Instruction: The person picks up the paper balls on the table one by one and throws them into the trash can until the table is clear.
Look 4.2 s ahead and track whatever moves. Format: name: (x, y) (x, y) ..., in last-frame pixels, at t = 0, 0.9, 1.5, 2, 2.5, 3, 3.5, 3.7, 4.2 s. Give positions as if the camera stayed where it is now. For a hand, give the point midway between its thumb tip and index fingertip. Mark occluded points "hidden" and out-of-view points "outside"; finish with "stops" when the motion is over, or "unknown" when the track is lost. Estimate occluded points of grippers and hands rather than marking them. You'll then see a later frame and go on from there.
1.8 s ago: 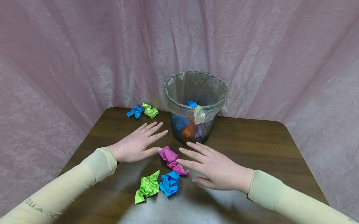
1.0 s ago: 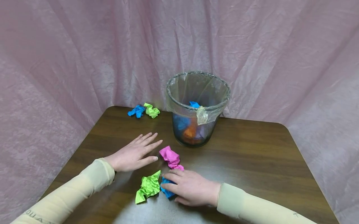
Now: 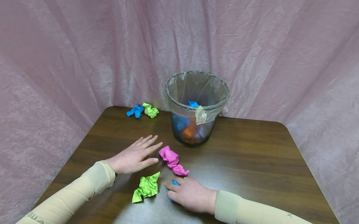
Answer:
blue paper ball: (174, 189) (178, 186) (201, 171) (224, 160) (234, 149) (243, 131) (241, 111) (234, 105) (219, 94)
right hand: (171, 195) (172, 197) (195, 180) (216, 164) (229, 152) (238, 134) (236, 112) (230, 106) (215, 92)

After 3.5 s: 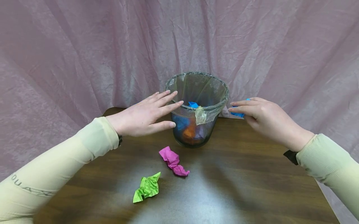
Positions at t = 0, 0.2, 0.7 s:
blue paper ball: (240, 111) (233, 106) (218, 95)
right hand: (235, 112) (229, 106) (215, 93)

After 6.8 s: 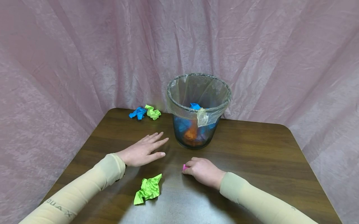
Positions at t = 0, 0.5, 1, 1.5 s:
pink paper ball: (185, 167) (196, 161) (221, 151) (240, 140)
right hand: (184, 171) (195, 165) (219, 156) (238, 143)

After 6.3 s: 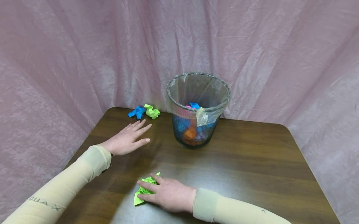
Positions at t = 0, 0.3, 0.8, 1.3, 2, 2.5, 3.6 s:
large green paper ball: (146, 189) (147, 189) (148, 190) (155, 188) (158, 188) (159, 188) (209, 164)
right hand: (144, 197) (146, 196) (150, 194) (156, 190) (156, 188) (160, 190) (206, 166)

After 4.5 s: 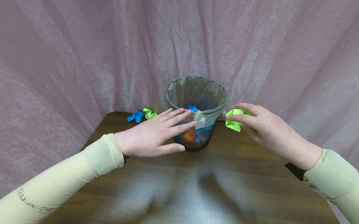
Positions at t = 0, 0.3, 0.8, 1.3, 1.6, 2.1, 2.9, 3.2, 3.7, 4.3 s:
large green paper ball: (236, 119) (232, 108) (219, 93) (206, 95) (202, 102) (197, 109) stops
left hand: (187, 135) (183, 122) (179, 106) unknown
right hand: (233, 122) (230, 111) (216, 96) (203, 96) (198, 94) (197, 98) (171, 160) (168, 165) unknown

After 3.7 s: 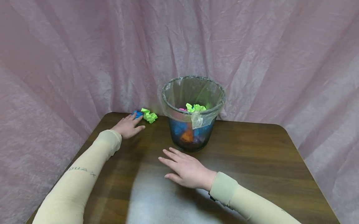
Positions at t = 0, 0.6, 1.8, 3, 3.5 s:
small green paper ball: (149, 116) (150, 115) (149, 127) (148, 145) (147, 148)
left hand: (143, 120) (154, 119) (153, 136) (149, 143) (148, 145)

